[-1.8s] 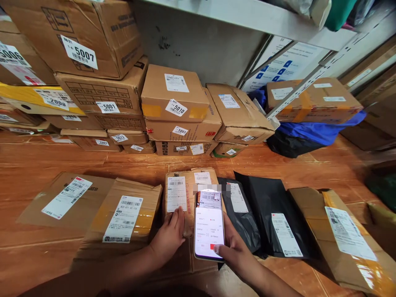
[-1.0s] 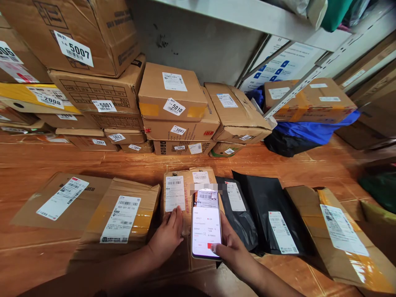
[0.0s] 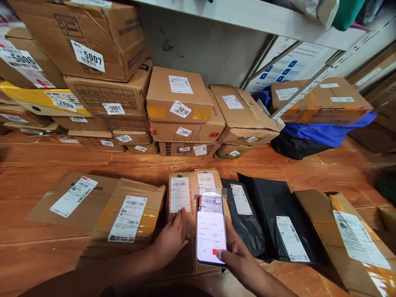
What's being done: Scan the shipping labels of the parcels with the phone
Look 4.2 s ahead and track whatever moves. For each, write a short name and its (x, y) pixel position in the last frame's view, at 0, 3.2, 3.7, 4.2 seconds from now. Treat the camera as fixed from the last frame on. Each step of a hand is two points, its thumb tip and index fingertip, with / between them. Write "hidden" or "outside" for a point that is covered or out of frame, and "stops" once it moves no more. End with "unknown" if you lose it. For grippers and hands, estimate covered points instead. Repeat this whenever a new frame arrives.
smartphone: (211, 229) (124, 271) (131, 264) (170, 238)
right hand: (214, 251)/(210, 210) outside/(125, 240) outside/(144, 229) (171, 255)/(171, 219)

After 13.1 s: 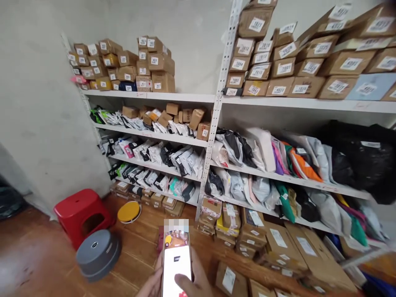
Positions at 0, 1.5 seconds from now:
smartphone: (177, 266) (150, 253)
left hand: (154, 263)/(162, 246) (139, 248)/(150, 237)
right hand: (179, 270)/(177, 246) (153, 252)/(155, 240)

